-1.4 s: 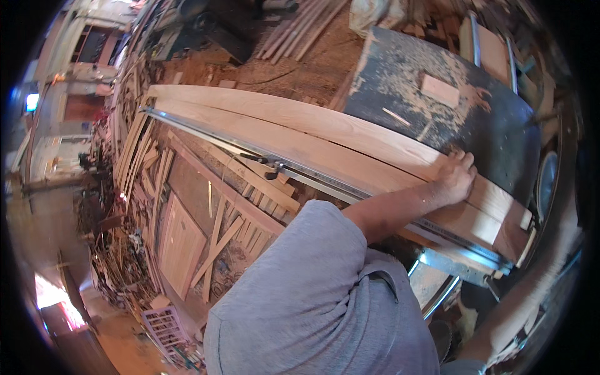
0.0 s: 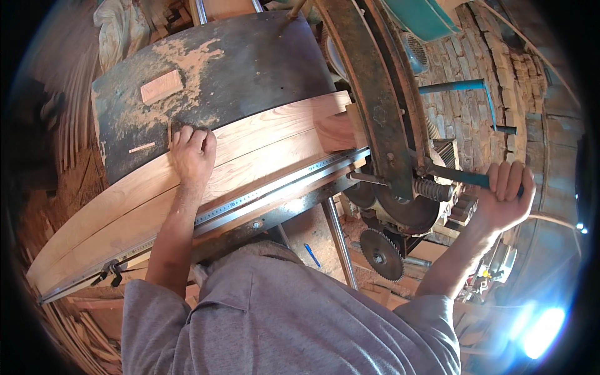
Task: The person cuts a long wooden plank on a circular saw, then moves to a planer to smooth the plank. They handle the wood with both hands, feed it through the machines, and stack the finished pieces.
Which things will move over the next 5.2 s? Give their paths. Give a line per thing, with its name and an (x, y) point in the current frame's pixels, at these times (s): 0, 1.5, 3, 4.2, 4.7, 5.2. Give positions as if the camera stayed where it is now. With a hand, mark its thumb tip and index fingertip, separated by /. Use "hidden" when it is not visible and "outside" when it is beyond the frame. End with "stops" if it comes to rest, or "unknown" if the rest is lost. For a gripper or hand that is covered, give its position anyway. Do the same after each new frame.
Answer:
long wooden plank: (178, 208) (176, 208) (165, 205) (162, 202) (157, 208) (199, 223)
long wooden plank: (157, 178) (155, 181) (152, 182) (147, 175) (141, 187) (143, 212)
blue clamp lever handle: (464, 177) (469, 235) (474, 228) (471, 164) (484, 166) (490, 198)
dark metal sliding saw table with fence: (220, 89) (213, 97) (215, 87) (214, 79) (221, 78) (182, 109)
left hand: (210, 132)/(205, 138) (213, 136)/(207, 143) (212, 135)/(207, 144) (204, 119)/(200, 123) (199, 129)/(194, 137) (205, 153)/(200, 156)
right hand: (530, 166)/(520, 191) (484, 213)/(469, 234) (488, 211)/(474, 226) (480, 137)/(473, 157) (478, 141)/(474, 156) (479, 190)/(471, 196)

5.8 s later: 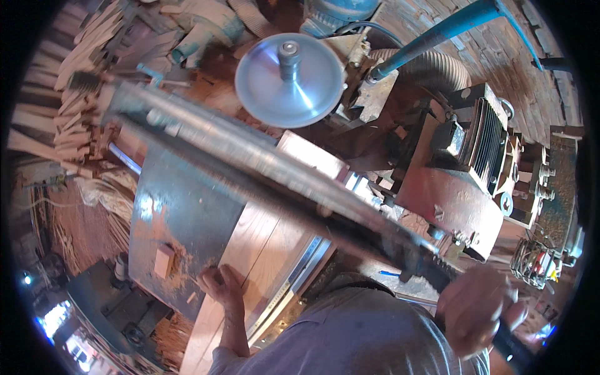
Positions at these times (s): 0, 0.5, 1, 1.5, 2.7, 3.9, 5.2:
long wooden plank: (258, 281) (232, 322) (227, 322) (234, 321) (202, 336) (250, 370) hidden
stepped wooden clamp block: (271, 219) (271, 219) (271, 219) (292, 198) (174, 223) stops
blue clamp lever handle: (483, 323) (510, 282) (137, 325) (126, 345) hidden hidden hidden
dark metal sliding saw table with fence: (187, 230) (191, 215) (208, 218) stops
left hand: (222, 266)/(218, 272) (222, 257)/(218, 264) (228, 256)/(217, 260) (307, 196)/(271, 180) (211, 339)/(200, 334) (251, 366)/(247, 362) (199, 369)/(196, 362)
right hand: (507, 319)/(465, 331) (543, 276)/(517, 262) (115, 104)/(214, 28) (100, 109)/(241, 16) (252, 282)/(238, 267) (161, 342)/(144, 337) (192, 315)/(176, 303)

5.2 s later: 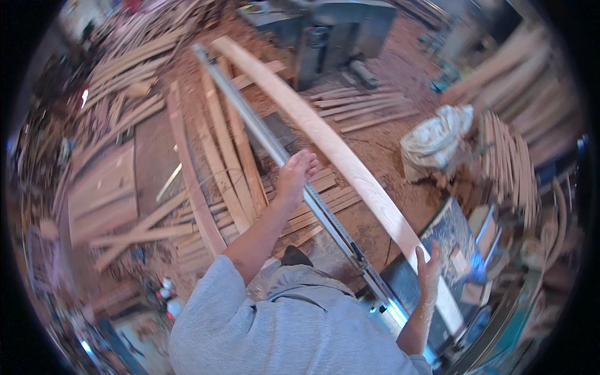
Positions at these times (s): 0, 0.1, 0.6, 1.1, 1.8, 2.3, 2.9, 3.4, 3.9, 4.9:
long wooden plank: (342, 159) (359, 178) (397, 235) (433, 119) (446, 153) (456, 190) (396, 258) (345, 196) (377, 250) (381, 263)
left hand: (302, 156)/(308, 156) (326, 157)/(331, 163) (319, 125)/(327, 130) (308, 59)/(300, 55) (307, 52)/(307, 31) (293, 61)/(301, 39) (372, 216)/(368, 197) (395, 265)/(386, 245) (385, 259)/(378, 246) (360, 231)/(353, 216)
right hand: (417, 250)/(432, 242) (416, 264)/(423, 258) (410, 271)/(427, 262) (480, 261)/(488, 269) (476, 281)/(474, 272) (494, 279)/(488, 266) (424, 306)/(423, 311) (422, 306)/(430, 307) (415, 308)/(419, 306) (417, 311)/(426, 316)

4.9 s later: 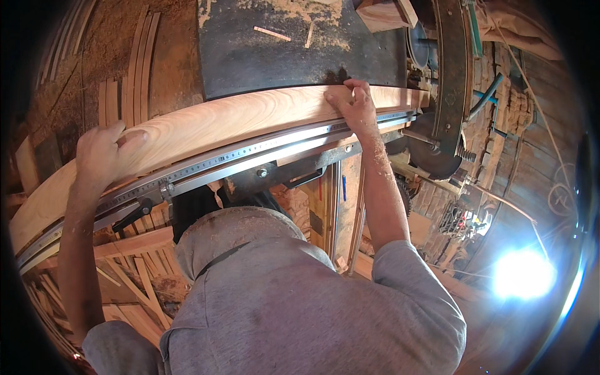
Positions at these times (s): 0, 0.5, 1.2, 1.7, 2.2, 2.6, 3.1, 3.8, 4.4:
long wooden plank: (202, 127) (101, 154) (234, 113) (256, 110) (258, 112) (257, 111) (257, 109) (255, 112) (260, 105)
dark metal sliding saw table with fence: (305, 47) (305, 47) (305, 47) (303, 34) (301, 34) (299, 32) (300, 31) (300, 34) (303, 30)
left hand: (139, 140)/(117, 141) (162, 135)/(143, 134) (130, 135)/(114, 134) (122, 139)/(104, 146) (120, 142)/(104, 145) (119, 138)/(102, 143) (119, 140)/(102, 144) (115, 146)/(98, 152) (116, 139)/(101, 144)
right hand: (326, 97)/(345, 87) (334, 91)/(340, 84) (347, 94)/(349, 87) (357, 90)/(356, 87) (357, 93)/(356, 89) (357, 93)/(356, 89) (358, 92)/(358, 87) (357, 95)/(356, 91) (358, 91)/(358, 86)

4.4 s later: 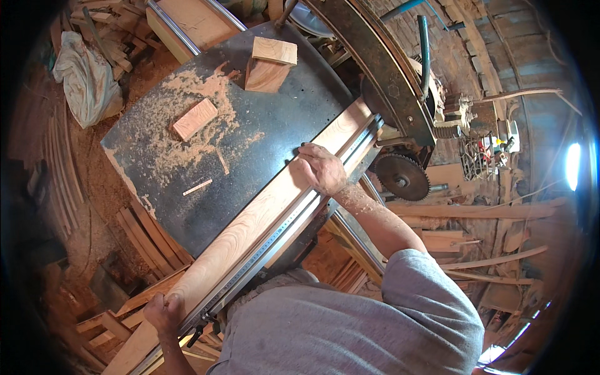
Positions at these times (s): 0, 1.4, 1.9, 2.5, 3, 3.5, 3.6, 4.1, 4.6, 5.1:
long wooden plank: (236, 238) (167, 289) (178, 289) (232, 214) (255, 189) (236, 210) (225, 219) (245, 198) (239, 203) (227, 219)
stepped wooden clamp block: (270, 65) (270, 65) (270, 65) (270, 65) (268, 54) (353, 96) (354, 96) (359, 97) stops
blue clamp lever handle: (425, 54) (425, 54) (425, 54) (425, 54) (425, 54) (425, 54) (425, 54) (425, 54) (454, 80) (459, 93)
dark metal sliding saw table with fence: (227, 141) (218, 112) stops
left hand: (171, 297)/(165, 304) (172, 292)/(165, 295) (175, 288)/(172, 293) (203, 144)/(172, 114) (268, 68)/(232, 55) (349, 117)/(325, 93) (348, 119)/(323, 91) (332, 157)/(310, 114) (334, 149)/(312, 115) (303, 193)/(271, 154)
right hand: (304, 163)/(302, 155) (303, 138)/(305, 125) (289, 159)/(285, 145) (273, 167)/(282, 160) (263, 179)/(267, 166) (265, 175)/(262, 150) (253, 178)/(261, 148) (372, 209)/(366, 189) (472, 42)/(470, 55) (486, 74)/(484, 94)

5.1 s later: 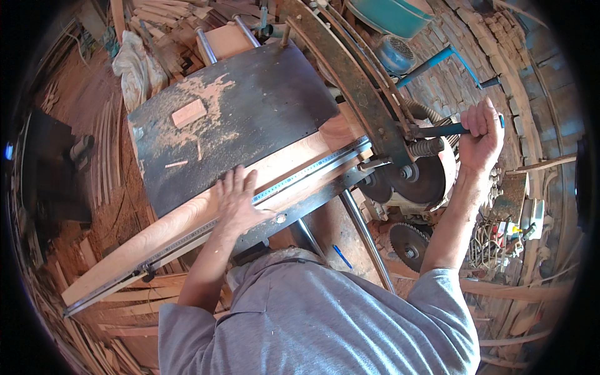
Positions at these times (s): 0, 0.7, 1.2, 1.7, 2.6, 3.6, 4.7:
long wooden plank: (197, 211) (181, 214) (185, 215) (193, 212) (186, 209) (196, 200) (263, 193)
blue clamp lever handle: (455, 128) (459, 117) (469, 145) (475, 149) (464, 109) hidden (348, 74)
dark metal sliding saw table with fence: (234, 117) (229, 115) (230, 117) (232, 121) (230, 111) (236, 114) (241, 164)
left hand: (274, 214)/(253, 170) (261, 213)/(241, 176) (263, 217)/(245, 180) (262, 219)/(245, 182) (261, 212)/(243, 177) (253, 195)/(239, 168) (236, 238)/(224, 210)
right hand: (491, 100)/(488, 128) (490, 86)/(489, 113) (511, 124)/(505, 148) (483, 127)/(478, 150) (472, 110)/(472, 114) (454, 139)/(452, 137) (503, 257)/(510, 251)

